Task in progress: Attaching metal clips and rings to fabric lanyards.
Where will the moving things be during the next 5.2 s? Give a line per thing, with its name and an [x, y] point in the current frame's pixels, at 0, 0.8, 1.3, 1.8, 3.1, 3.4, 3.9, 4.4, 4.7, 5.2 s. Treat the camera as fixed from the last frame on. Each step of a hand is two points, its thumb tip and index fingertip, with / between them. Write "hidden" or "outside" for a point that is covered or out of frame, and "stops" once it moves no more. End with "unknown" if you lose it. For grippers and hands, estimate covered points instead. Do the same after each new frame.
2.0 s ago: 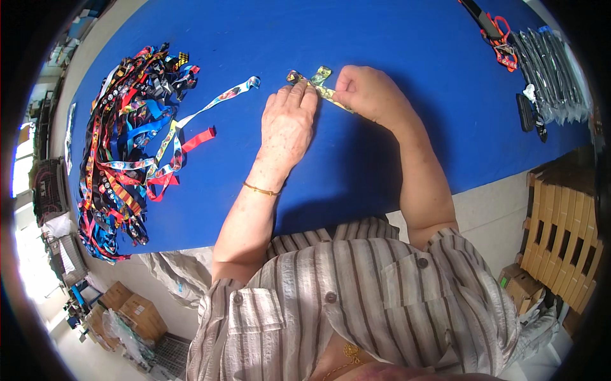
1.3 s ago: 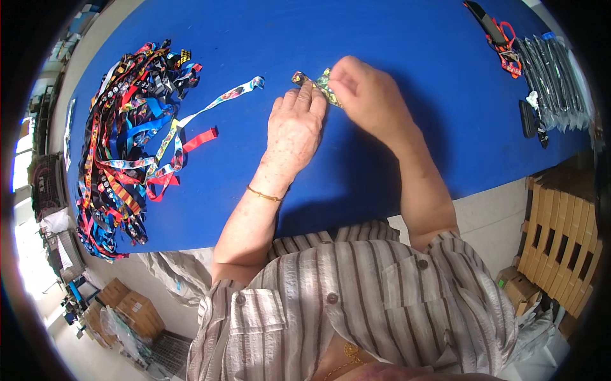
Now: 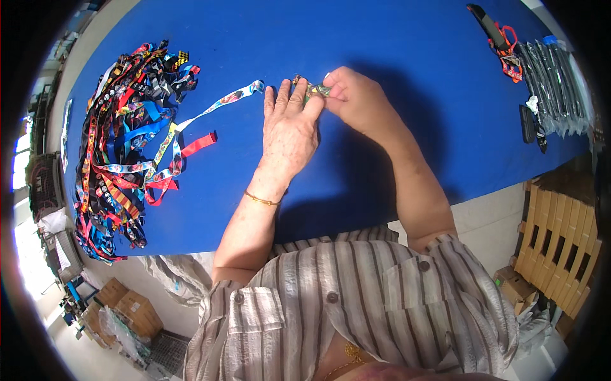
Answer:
left hand: [304, 113]/[316, 91] [194, 110]/[192, 94] [145, 173]/[142, 167] [168, 157]/[165, 155] [184, 152]/[167, 137] [184, 153]/[171, 149] [177, 151]/[174, 152] [180, 152]/[176, 154] [182, 151]/[176, 151] [181, 149]/[173, 147]
right hand: [327, 96]/[331, 85] [350, 58]/[350, 59] [353, 57]/[354, 60] [353, 56]/[353, 60] [350, 61]/[350, 67] [350, 62]/[351, 67] [353, 58]/[353, 62] [452, 64]/[443, 93] unknown

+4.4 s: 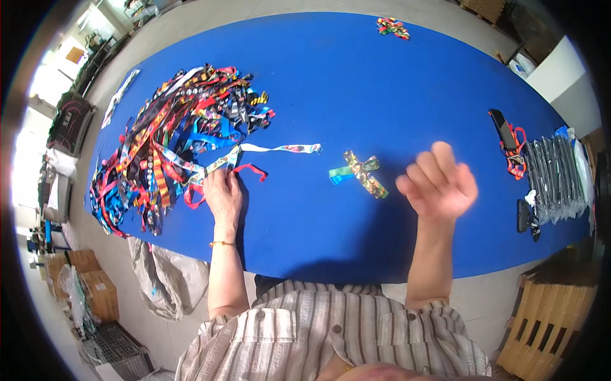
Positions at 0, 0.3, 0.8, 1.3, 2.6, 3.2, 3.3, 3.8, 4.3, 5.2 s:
right hand: [458, 159]/[450, 178] [548, 283]/[519, 280] [530, 283]/[504, 286] [521, 283]/[500, 290] [517, 283]/[495, 290] [506, 298]/[486, 303] [506, 298]/[485, 302] [509, 297]/[489, 302] [507, 299]/[489, 302] [503, 291]/[481, 298]

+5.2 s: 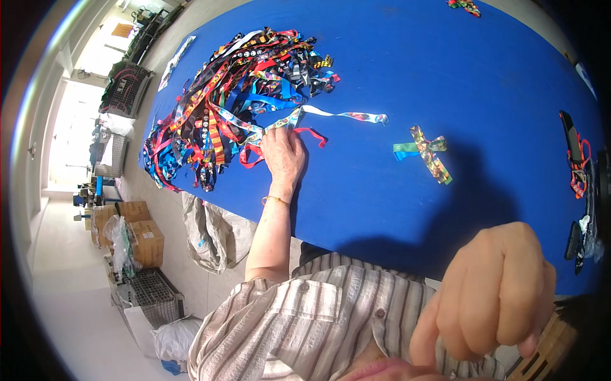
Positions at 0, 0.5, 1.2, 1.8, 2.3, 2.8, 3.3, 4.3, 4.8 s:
right hand: [531, 345]/[510, 342] [484, 135]/[480, 160] [542, 345]/[528, 345] [517, 365]/[509, 350] [532, 358]/[516, 355] [518, 354]/[498, 353] [514, 346]/[499, 352] [507, 355]/[491, 358] [518, 350]/[502, 354]

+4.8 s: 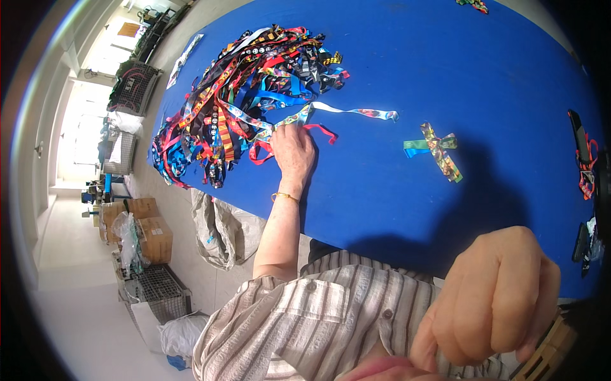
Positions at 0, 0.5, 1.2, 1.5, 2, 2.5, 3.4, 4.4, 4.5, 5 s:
yellow-green printed lanyard: [293, 118] [293, 118] [293, 118] [293, 118] [293, 118] [293, 118] [293, 118] [293, 118] [299, 114] [258, 73]
left hand: [302, 132]/[297, 125] [301, 132]/[296, 126] [302, 130]/[296, 124] [302, 131]/[297, 127] [305, 129]/[298, 125] [224, 111]/[219, 104] [205, 98]/[203, 99] [283, 121]/[281, 116] [291, 119]/[288, 113] [268, 87]/[267, 88]
right hand: [524, 351]/[508, 355] [527, 353]/[506, 357] [463, 122]/[461, 156] [456, 180]/[458, 192] [458, 293]/[454, 266] [384, 374]/[389, 360] [376, 377]/[376, 362] [380, 377]/[382, 360] [379, 376]/[381, 358] [519, 371]/[499, 365]

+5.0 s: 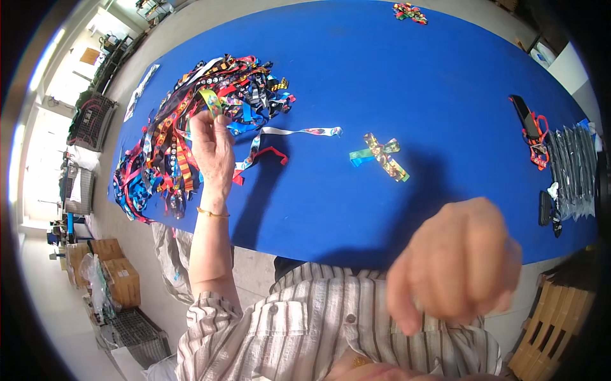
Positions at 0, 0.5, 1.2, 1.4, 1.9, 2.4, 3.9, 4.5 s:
yellow-green printed lanyard: [213, 103] [301, 148] [231, 153] stops
white and light blue printed lanyard: [301, 131] [301, 131] [301, 131] [301, 131] [304, 128] [310, 145] [243, 158] [243, 158]
black lanyard with white print: hidden hidden hidden hidden hidden hidden [281, 149] [302, 189]
left hand: [222, 116]/[220, 117] [286, 143]/[277, 136] [188, 120]/[176, 117] [247, 130]/[240, 125] [269, 127]/[266, 121] [294, 153]/[299, 141] [296, 190]/[294, 189] [297, 235]/[299, 224]
right hand: [506, 306]/[482, 310] [522, 328]/[498, 332] [506, 321]/[499, 330] [494, 321]/[491, 328] [522, 329]/[511, 331] [373, 250]/[376, 238] [313, 157]/[317, 175] [307, 195]/[307, 202]

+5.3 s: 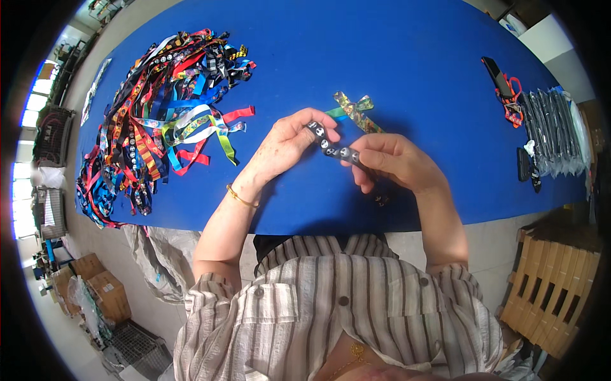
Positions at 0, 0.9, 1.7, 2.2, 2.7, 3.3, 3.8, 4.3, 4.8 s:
black lanyard with white print: [332, 149] [339, 104] [336, 112] [329, 114] [322, 115] [307, 97] [296, 95] [292, 95] [279, 100]
left hand: [320, 128]/[332, 121] [329, 106]/[337, 105] [334, 128]/[339, 127] [330, 120]/[332, 131] [308, 104]/[315, 115] [297, 95]/[302, 103] [285, 93]/[295, 96] [277, 89]/[286, 95] [263, 85]/[273, 88]
right hand: [359, 153]/[347, 165] [356, 104]/[331, 106] [344, 120]/[323, 111] [338, 134]/[323, 110] [339, 128]/[332, 115] [301, 147]/[307, 147] [320, 141]/[322, 145] [304, 123]/[307, 126] [309, 112]/[305, 112]

